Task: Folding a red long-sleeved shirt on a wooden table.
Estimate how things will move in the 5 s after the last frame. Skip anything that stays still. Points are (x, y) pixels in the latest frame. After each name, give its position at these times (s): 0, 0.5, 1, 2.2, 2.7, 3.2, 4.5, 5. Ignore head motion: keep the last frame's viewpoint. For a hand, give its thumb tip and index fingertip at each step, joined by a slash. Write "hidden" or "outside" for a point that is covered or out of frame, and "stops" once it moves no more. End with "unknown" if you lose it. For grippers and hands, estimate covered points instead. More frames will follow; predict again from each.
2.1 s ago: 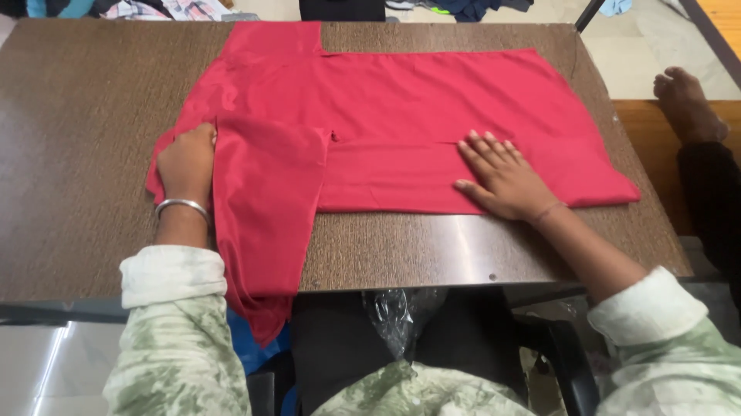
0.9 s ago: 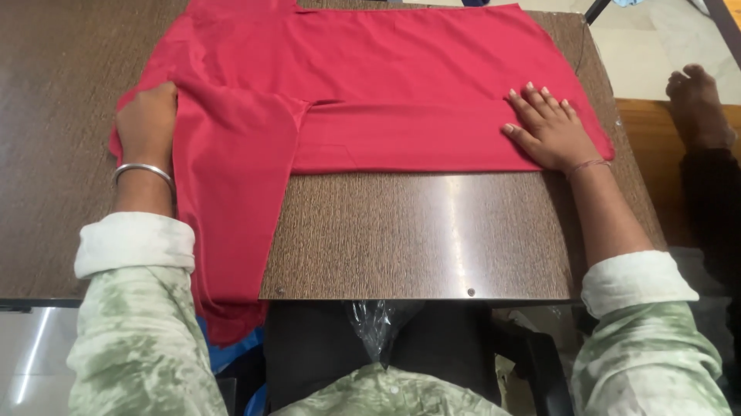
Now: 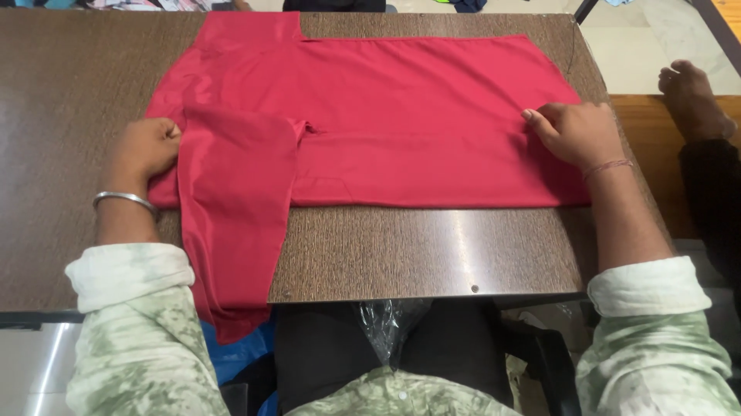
red long-sleeved shirt: (353, 125) (353, 123) (354, 121) (355, 121) (360, 124) (366, 120) stops
left hand: (173, 141)/(170, 144) (177, 122)/(179, 148) (214, 140)/(206, 149) (248, 155)/(252, 100) (255, 158)/(258, 103) (249, 149)/(254, 109) (232, 132)/(232, 113) (228, 122)/(228, 125)
right hand: (528, 114)/(540, 117) (528, 116)/(539, 116) (527, 118)/(538, 119) (462, 148)/(462, 130) (322, 319)/(289, 293) (319, 330)/(273, 300) (375, 132)/(367, 129) (403, 101)/(382, 101)

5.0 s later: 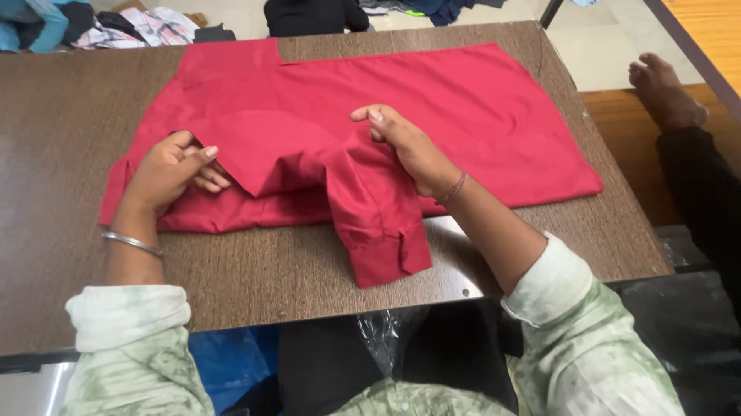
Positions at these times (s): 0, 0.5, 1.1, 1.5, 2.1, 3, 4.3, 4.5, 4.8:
left hand: (209, 148)/(210, 151) (198, 140)/(195, 156) (173, 138)/(171, 143) (184, 152)/(164, 143) (187, 156)/(167, 131) (178, 164)/(182, 150) (176, 164)/(177, 149) stops
right hand: (374, 115)/(355, 117) (382, 156)/(364, 112) (402, 136)/(405, 114) (404, 135)/(409, 117) (467, 158)/(469, 150) (496, 143)/(500, 142) (543, 104)/(546, 71) (538, 107)/(537, 85) (555, 87)/(559, 82)

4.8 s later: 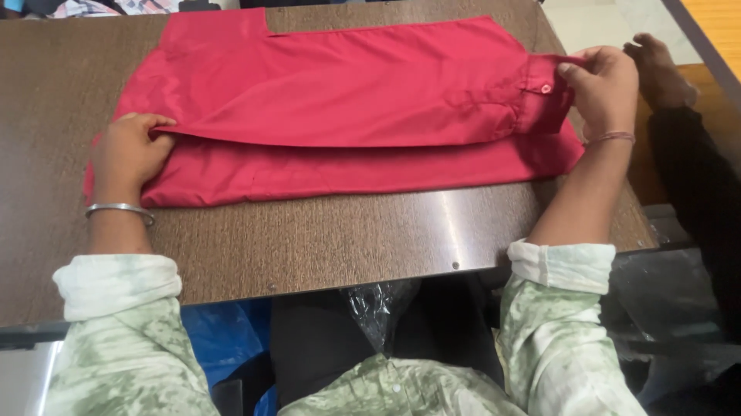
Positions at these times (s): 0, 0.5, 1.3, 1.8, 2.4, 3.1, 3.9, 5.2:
red long-sleeved shirt: (340, 110) (342, 101) (343, 110) (344, 111) (339, 107) (330, 120) (330, 117) (331, 109)
left hand: (168, 135)/(165, 121) (166, 140)/(161, 121) (168, 149)/(171, 128) (155, 161)/(149, 146) (115, 190)/(118, 181) (99, 201)/(97, 193) (279, 157)/(266, 112) (234, 162)/(209, 124)
right hand: (560, 63)/(565, 57) (560, 65)/(568, 64) (560, 74)/(567, 78) (550, 89)/(555, 81) (559, 80)/(564, 74) (548, 100)/(556, 91) (554, 93)/(555, 95) (512, 76)/(531, 55)

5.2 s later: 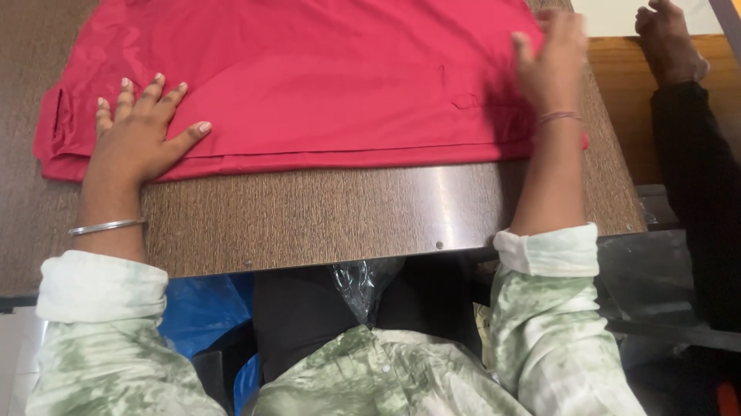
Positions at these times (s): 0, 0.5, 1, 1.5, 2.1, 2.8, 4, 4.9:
left hand: (210, 129)/(182, 84) (200, 128)/(168, 82) (196, 130)/(162, 85) (194, 122)/(162, 84) (225, 128)/(204, 82) (228, 132)/(210, 83) (229, 136)/(203, 78) (217, 123)/(192, 71)
right hand: (520, 41)/(542, 18) (397, 101)/(405, 57) (399, 99)/(405, 58) (402, 94)/(410, 50) (401, 95)/(408, 48) (402, 97)/(408, 51) (405, 106)/(411, 61) (408, 97)/(415, 68)

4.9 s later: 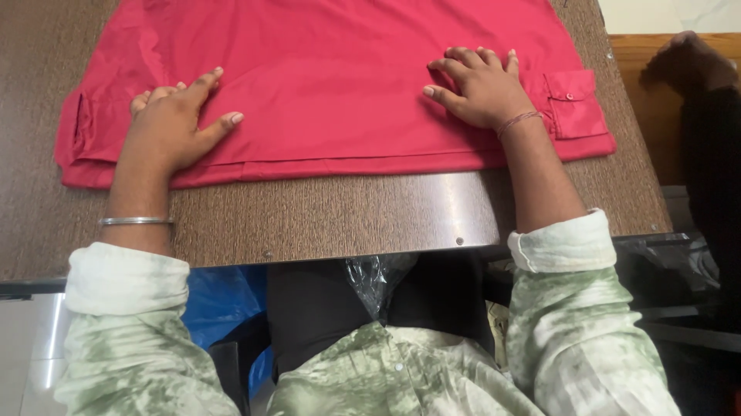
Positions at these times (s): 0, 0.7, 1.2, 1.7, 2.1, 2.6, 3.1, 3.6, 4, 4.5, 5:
left hand: (238, 119)/(214, 68) (229, 106)/(204, 57) (235, 103)/(212, 63) (238, 115)/(216, 77) stops
right hand: (428, 93)/(434, 64) (436, 78)/(446, 52) (436, 74)/(451, 29) (434, 85)/(449, 41) (435, 86)/(451, 42) (439, 81)/(452, 43) (442, 78)/(453, 43) stops

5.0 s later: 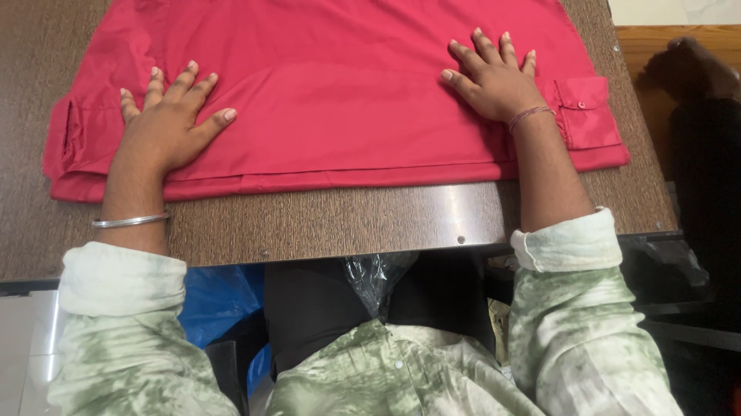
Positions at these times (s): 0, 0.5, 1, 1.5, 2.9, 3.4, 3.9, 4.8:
red long-sleeved shirt: (338, 82) (338, 82) (338, 82) (338, 82) (338, 82) (338, 82) (349, 84) (354, 102)
left hand: (234, 115)/(213, 74) (235, 115)/(213, 74) (235, 114)/(213, 74) (233, 115)/(210, 73) (216, 115)/(199, 79) outside outside outside

